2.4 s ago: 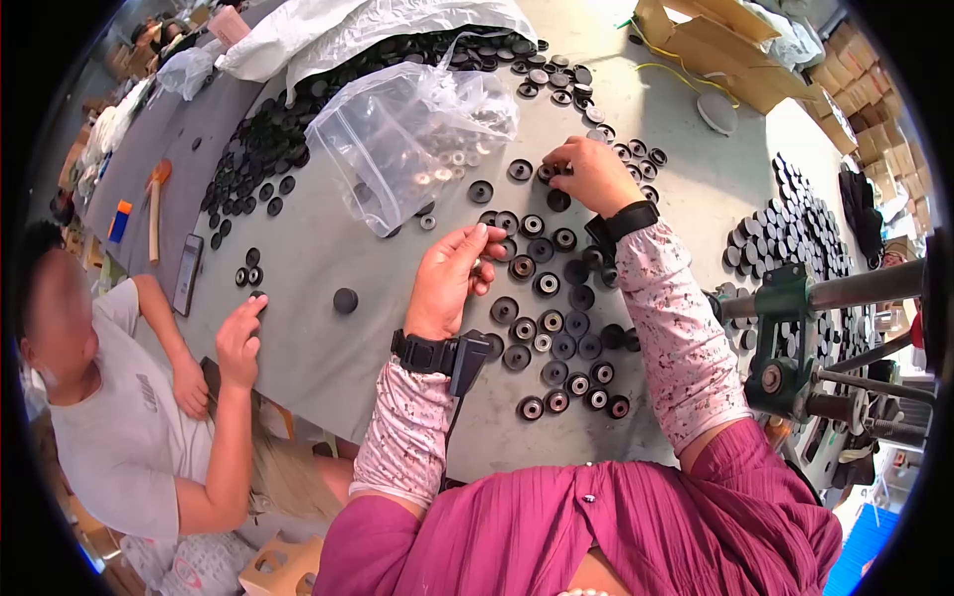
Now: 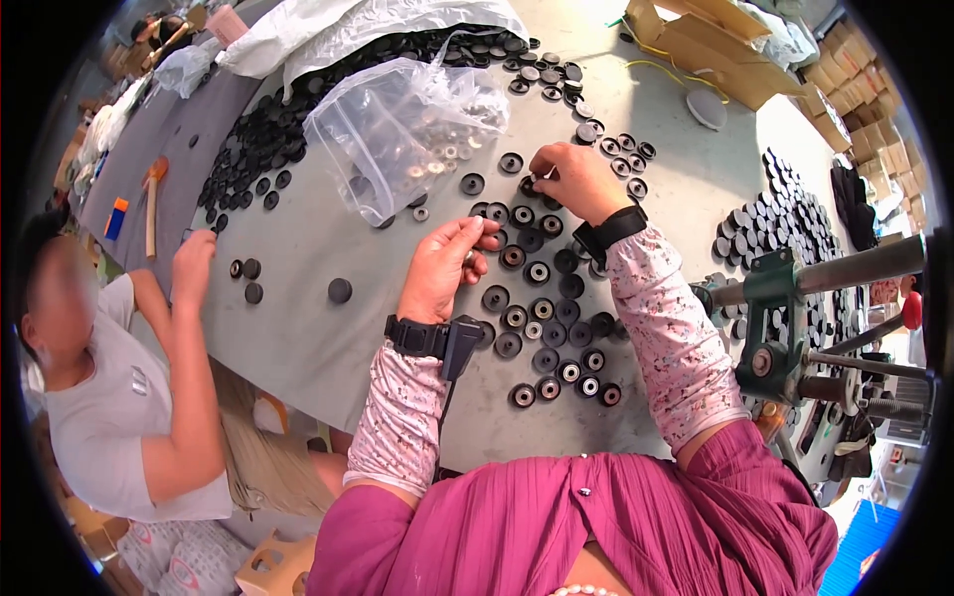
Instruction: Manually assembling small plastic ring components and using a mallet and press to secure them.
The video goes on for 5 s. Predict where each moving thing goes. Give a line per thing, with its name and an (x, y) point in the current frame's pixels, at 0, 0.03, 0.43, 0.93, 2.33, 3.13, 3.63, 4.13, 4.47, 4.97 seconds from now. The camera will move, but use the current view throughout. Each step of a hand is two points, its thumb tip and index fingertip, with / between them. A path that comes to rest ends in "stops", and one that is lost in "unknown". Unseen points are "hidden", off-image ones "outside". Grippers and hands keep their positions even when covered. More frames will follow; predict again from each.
clear plastic bag: (405, 137) (405, 137) (405, 137) (411, 129) (371, 125) (651, 334) (674, 495) (694, 482) (658, 547) (659, 565)
left hand: (474, 219)/(491, 228) (473, 219)/(492, 228) (475, 217)/(492, 225) (474, 220)/(490, 227) (463, 201)/(474, 208) (413, 259)/(441, 226) (663, 466)/(663, 422) (738, 460)/(741, 440) (729, 470)/(728, 461) (721, 501)/(719, 487)
right hand: (537, 187)/(536, 172) (536, 189)/(536, 174) (527, 190)/(534, 175) (473, 111)/(481, 94) (355, 19)/(387, 5) (772, 441)/(811, 395) (735, 529)/(725, 508) (694, 524)/(697, 507) (639, 556)/(638, 551) (648, 568)/(642, 561)

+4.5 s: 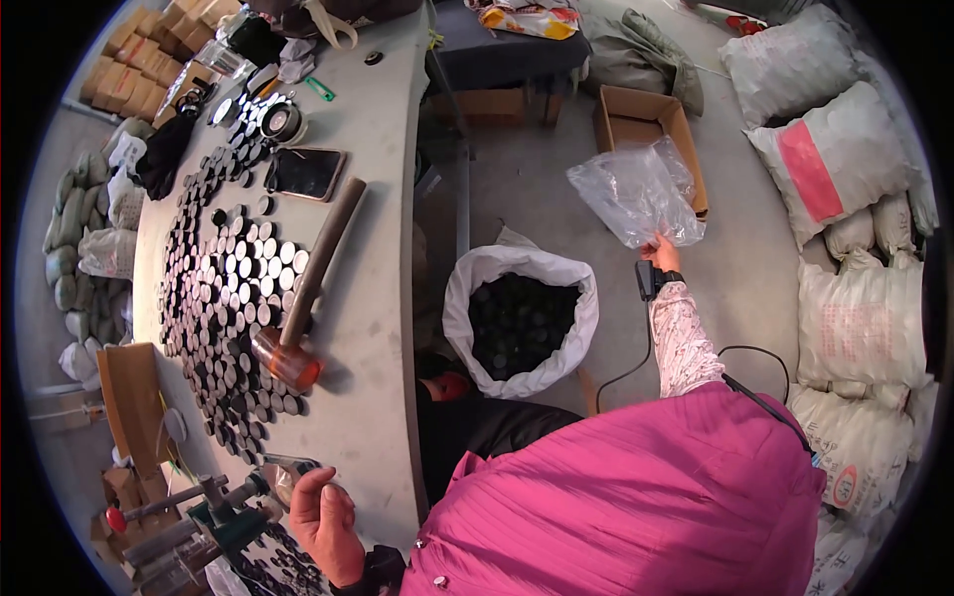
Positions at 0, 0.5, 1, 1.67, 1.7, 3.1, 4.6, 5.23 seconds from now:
clear plastic bag: (638, 194) (668, 171) (583, 274) hidden hidden hidden hidden hidden
black plastic cap: hidden hidden hidden hidden hidden (276, 562) (276, 562) (262, 532)
left hand: (327, 484)/(327, 470) (366, 472)/(362, 458) (380, 495)/(399, 478) (368, 566)/(363, 551) (365, 568)/(361, 555) (322, 584)/(321, 583) (306, 569)/(302, 565) (267, 531)/(266, 529)
right hand: (653, 225)/(646, 229) (673, 194)/(666, 203) (558, 158)/(557, 159) (225, 338)/(215, 362) (214, 349)/(204, 373) (195, 558)/(203, 573) (369, 546)/(360, 548) (366, 562)/(361, 561)

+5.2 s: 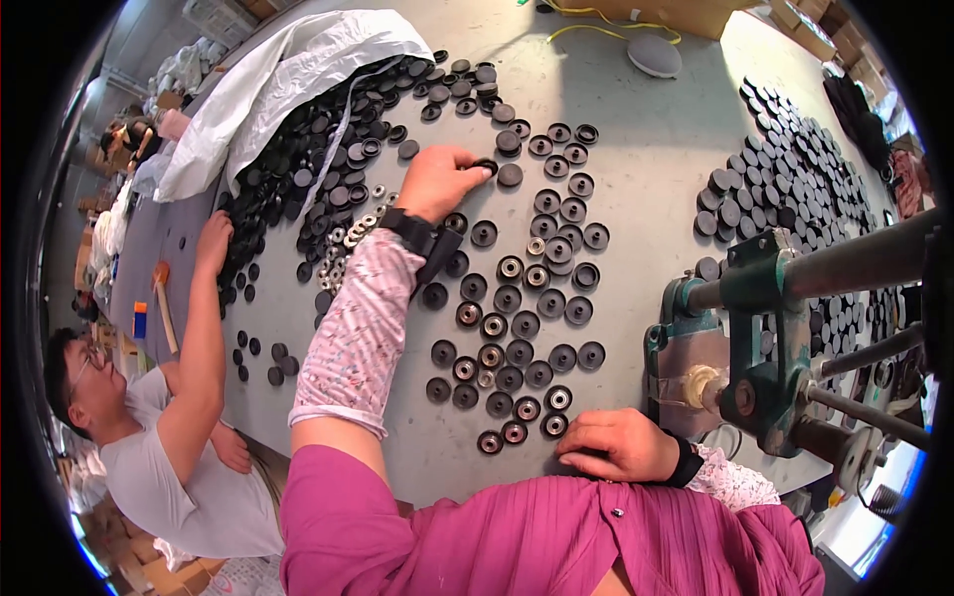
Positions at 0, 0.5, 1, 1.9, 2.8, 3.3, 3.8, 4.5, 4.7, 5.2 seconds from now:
black plastic cap: (484, 168) (500, 206) (500, 206) (501, 209) (487, 196) (479, 190) stops
small metal ring: hidden hidden hidden hidden hidden hidden hidden (442, 224) (474, 187) (477, 184)
left hand: (489, 180)/(481, 169) (518, 175)/(504, 165) (483, 165)/(496, 158) (505, 204)/(504, 197) (483, 147)/(484, 143) (428, 195)/(426, 181) (413, 230)/(414, 206) (445, 231)/(439, 220) (473, 186)/(468, 181) (479, 179)/(475, 176)

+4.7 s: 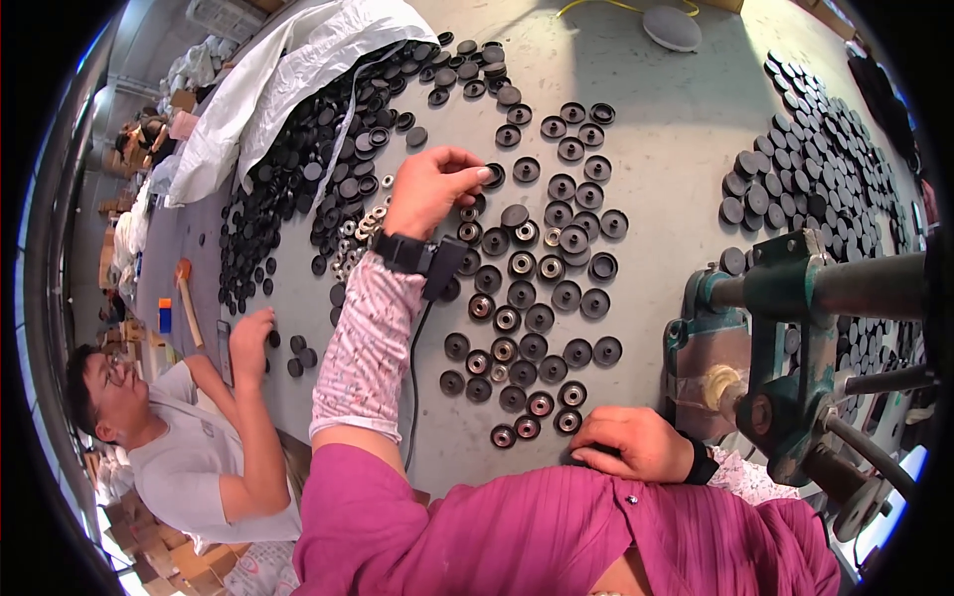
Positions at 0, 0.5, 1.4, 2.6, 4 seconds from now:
left hand: (484, 173)/(480, 169) (492, 166)/(489, 162) (513, 83)/(507, 56) (499, 133)/(485, 113) (433, 324)/(436, 315)

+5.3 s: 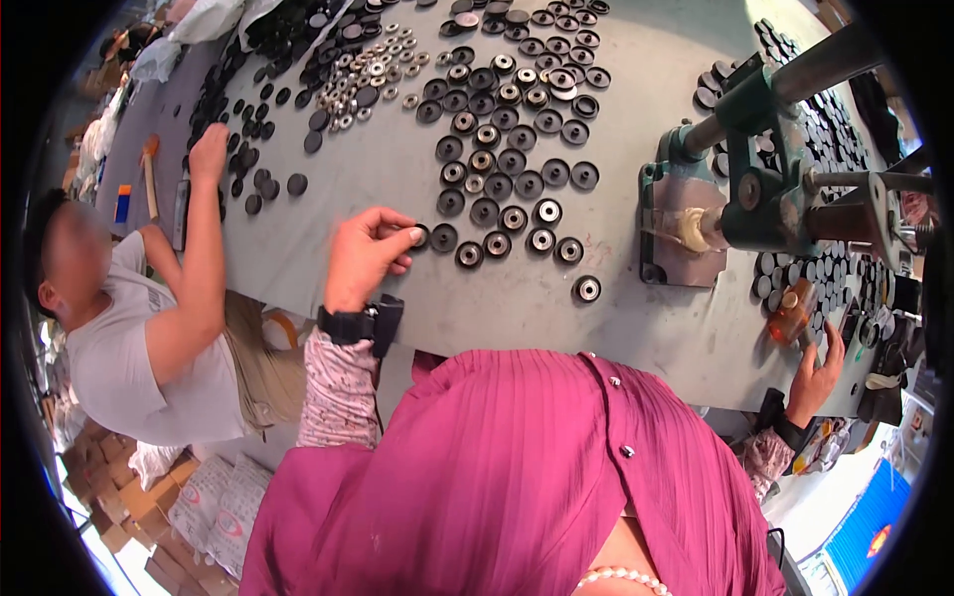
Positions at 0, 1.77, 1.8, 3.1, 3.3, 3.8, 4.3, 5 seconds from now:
mallet with amber head: (797, 325) (686, 268) (693, 271) (640, 302) (573, 325) (501, 301) (549, 131) (533, 132)
black cap with metal insert: (468, 255) hidden hidden (460, 287) stops
left hand: (416, 230)/(413, 225) (529, 260)/(535, 235) (522, 261)/(526, 238) (473, 312)/(463, 271) (459, 315)/(450, 269) (405, 296)/(408, 263) (508, 266)/(501, 212) (455, 226)/(457, 211)
right hand: (816, 342)/(825, 322) (684, 340)/(695, 292) (676, 338)/(687, 290) (639, 361)/(641, 298) (611, 368)/(599, 308) (552, 344)/(526, 277) (591, 196)/(574, 128) (584, 203)/(553, 142)

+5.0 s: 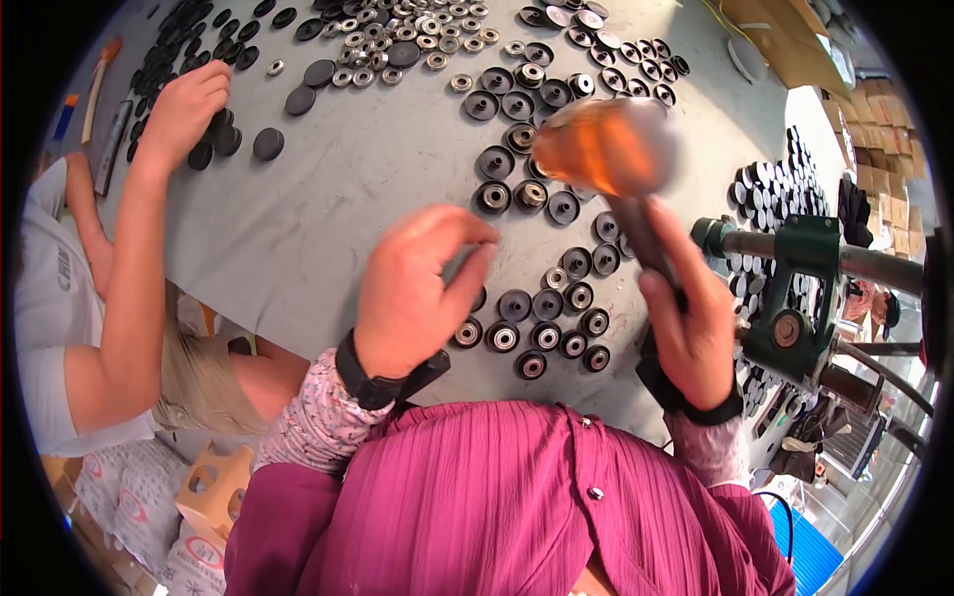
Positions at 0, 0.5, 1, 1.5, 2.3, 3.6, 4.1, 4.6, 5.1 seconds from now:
mallet with amber head: (620, 182) (552, 219) (686, 210) (578, 176) (705, 192) (675, 119) (693, 180) (686, 102) (719, 59)
black cap with metal insert: hidden hidden (529, 136) (505, 161) hidden hidden hidden hidden hidden
left hand: (482, 255)/(490, 236) (425, 160)/(446, 136) (523, 152)/(520, 119) (437, 150)/(455, 123) (601, 157)/(607, 128) (550, 237)/(543, 217) (544, 219)/(541, 202) (527, 154)/(552, 93) (501, 118)/(497, 102)
right hand: (642, 278)/(645, 207) (595, 295)/(591, 218) (688, 288)/(707, 226) (612, 261)/(607, 184) (701, 262)/(719, 211) (674, 230)/(694, 149) (676, 323)/(710, 257) (686, 292)/(712, 213) (701, 231)/(735, 159)

